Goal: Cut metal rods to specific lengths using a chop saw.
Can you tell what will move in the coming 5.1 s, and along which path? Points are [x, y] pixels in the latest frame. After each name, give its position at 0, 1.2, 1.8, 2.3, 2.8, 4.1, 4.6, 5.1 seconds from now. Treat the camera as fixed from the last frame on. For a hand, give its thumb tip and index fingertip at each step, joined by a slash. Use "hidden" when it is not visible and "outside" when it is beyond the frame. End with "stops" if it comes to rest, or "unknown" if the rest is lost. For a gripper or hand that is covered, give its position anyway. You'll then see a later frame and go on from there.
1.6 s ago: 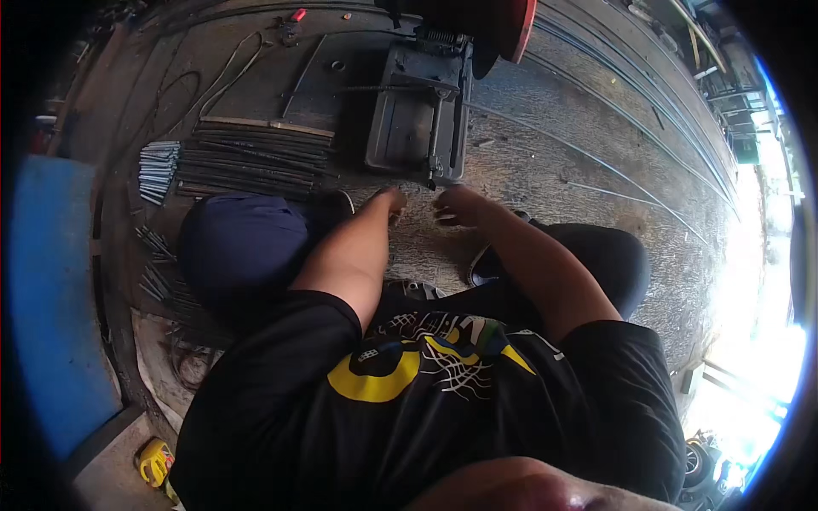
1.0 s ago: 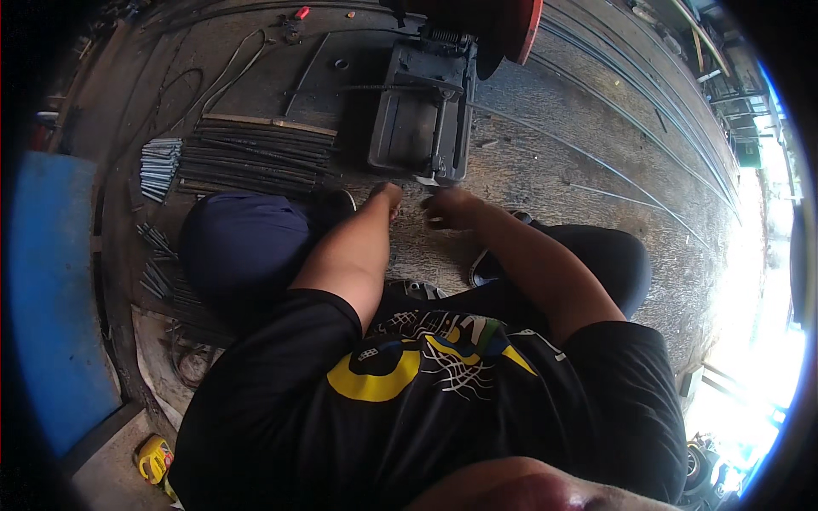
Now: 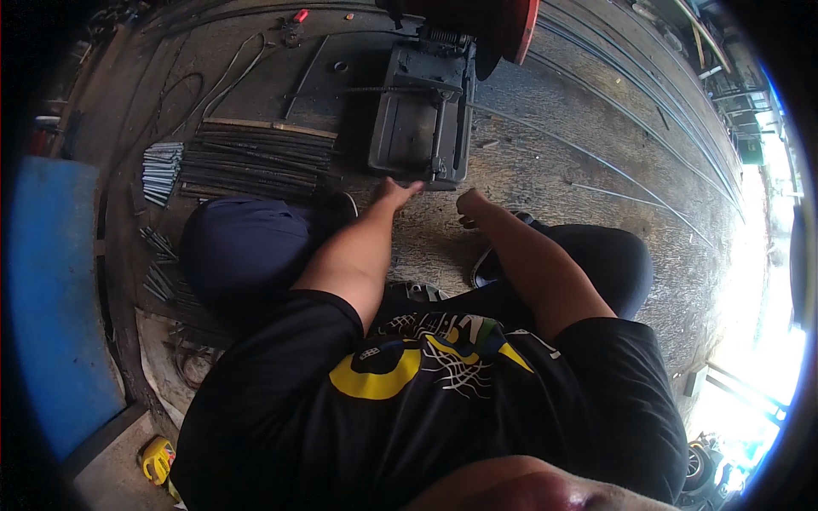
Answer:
cut steel rod: [377, 89] [377, 89] [377, 89] [377, 89] [377, 89] [349, 41] outside [540, 62]
left hand: [403, 178]/[394, 180] [392, 180]/[392, 195] [392, 182]/[389, 186] [402, 181]/[406, 185] [360, 153]/[360, 159] [313, 34]/[320, 32] [494, 27]/[506, 36] [548, 94]/[564, 82]
right hand: [455, 217]/[455, 219] [463, 195]/[457, 183] [459, 219]/[456, 210] [420, 206]/[392, 203] [413, 176]/[411, 178] [390, 92]/[388, 85] [471, 110]/[465, 91] [489, 152]/[504, 135]

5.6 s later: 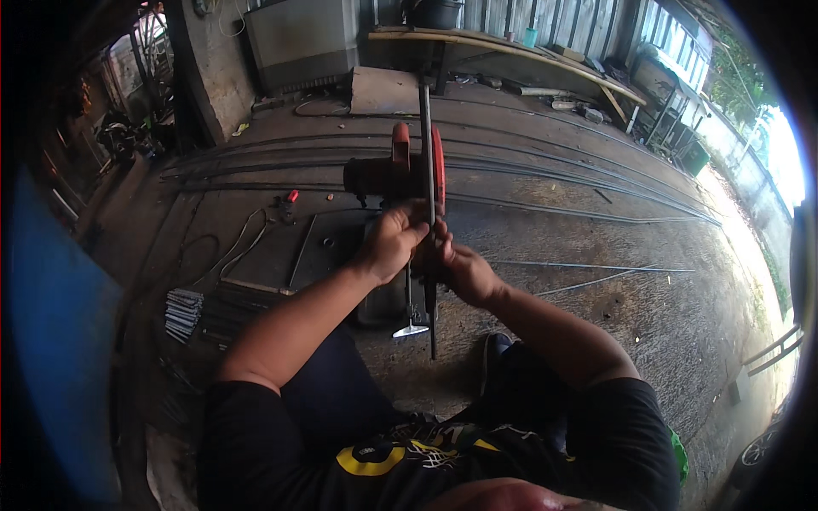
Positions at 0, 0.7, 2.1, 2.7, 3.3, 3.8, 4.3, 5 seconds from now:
cut steel rod: [431, 220] [481, 211] [454, 294] [453, 295] [448, 296] [449, 292] [454, 290] [456, 290]
left hand: [429, 224]/[442, 209] [463, 195]/[458, 179] [396, 126]/[399, 132] [394, 125]/[397, 132] unknown
right hand: [444, 240]/[419, 256] [492, 200]/[472, 213] [444, 288]/[440, 302] [441, 287]/[434, 306] [437, 289]/[433, 303] [436, 289]/[436, 296] [442, 287]/[442, 296] [445, 288]/[434, 300]

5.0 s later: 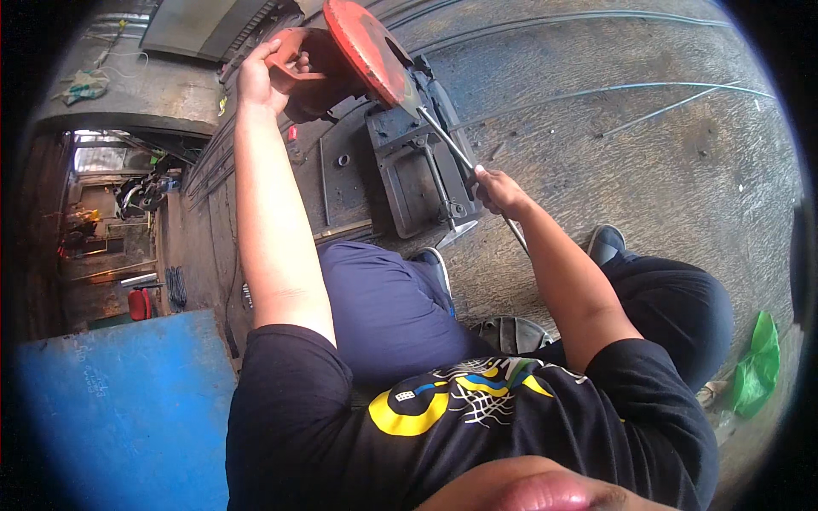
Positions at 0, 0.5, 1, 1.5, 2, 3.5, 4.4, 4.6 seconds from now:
cut steel rod: [482, 179] [483, 170] [486, 164] [487, 167] [484, 171] [519, 76] [521, 83] [522, 82]
right hand: [475, 170]/[469, 189] [475, 169]/[478, 174] [479, 167]/[486, 163] [482, 165]/[484, 166] [481, 167]/[482, 177] [482, 78]/[498, 83] [478, 86]/[499, 92] [478, 86]/[499, 91]

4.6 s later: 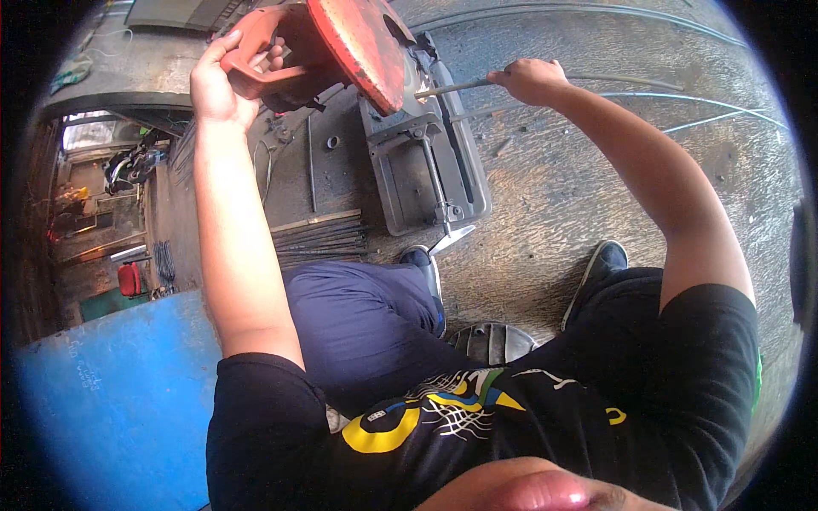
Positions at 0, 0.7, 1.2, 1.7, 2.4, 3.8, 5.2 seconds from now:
cut steel rod: [543, 78] [544, 77] [543, 77] [542, 73] [545, 67] [545, 75] [592, 72]
left hand: [234, 34]/[261, 27] [234, 34]/[262, 26] [235, 34]/[263, 27] [234, 33]/[261, 27] [234, 33]/[262, 25] [234, 33]/[260, 26] [227, 30]/[193, 45]
right hand: [491, 77]/[514, 84] [492, 77]/[512, 86] [492, 78]/[512, 86] [490, 72]/[508, 80] [488, 68]/[512, 78] [488, 73]/[514, 84] [562, 50]/[590, 94]

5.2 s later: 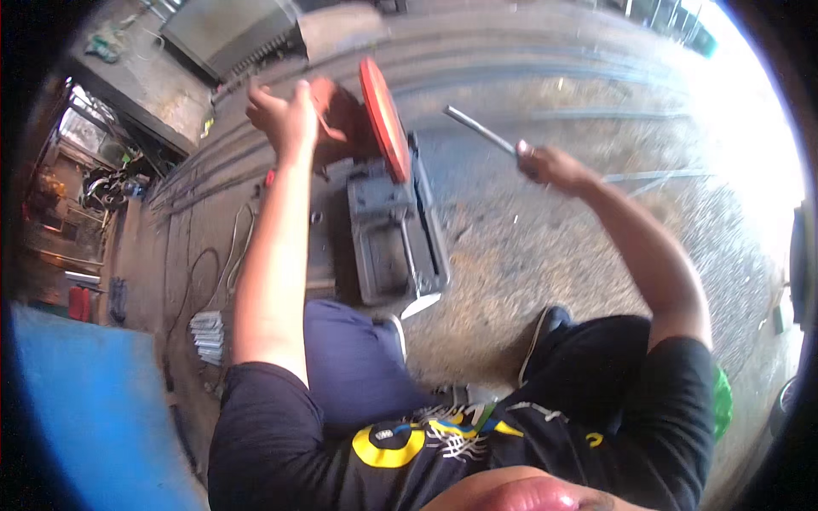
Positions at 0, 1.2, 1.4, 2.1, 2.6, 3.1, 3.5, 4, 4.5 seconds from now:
cut steel rod: [537, 162] [456, 213] [481, 215] [456, 251] [454, 266] [451, 275] [447, 265] [445, 251] [446, 261]
red chop saw head with handle: [355, 123] [232, 226] [232, 226] [363, 127] stops
left hand: [301, 83]/[267, 82] [476, 207]/[450, 174] [388, 105]/[361, 94] [312, 83]/[324, 88] stops
right hand: [518, 148]/[535, 178] [467, 231]/[447, 221] [476, 186]/[467, 195] [449, 233]/[446, 242] [444, 239]/[444, 248] [438, 244]/[437, 253] [431, 242]/[437, 249] [436, 235]/[441, 240] [429, 236]/[434, 238]

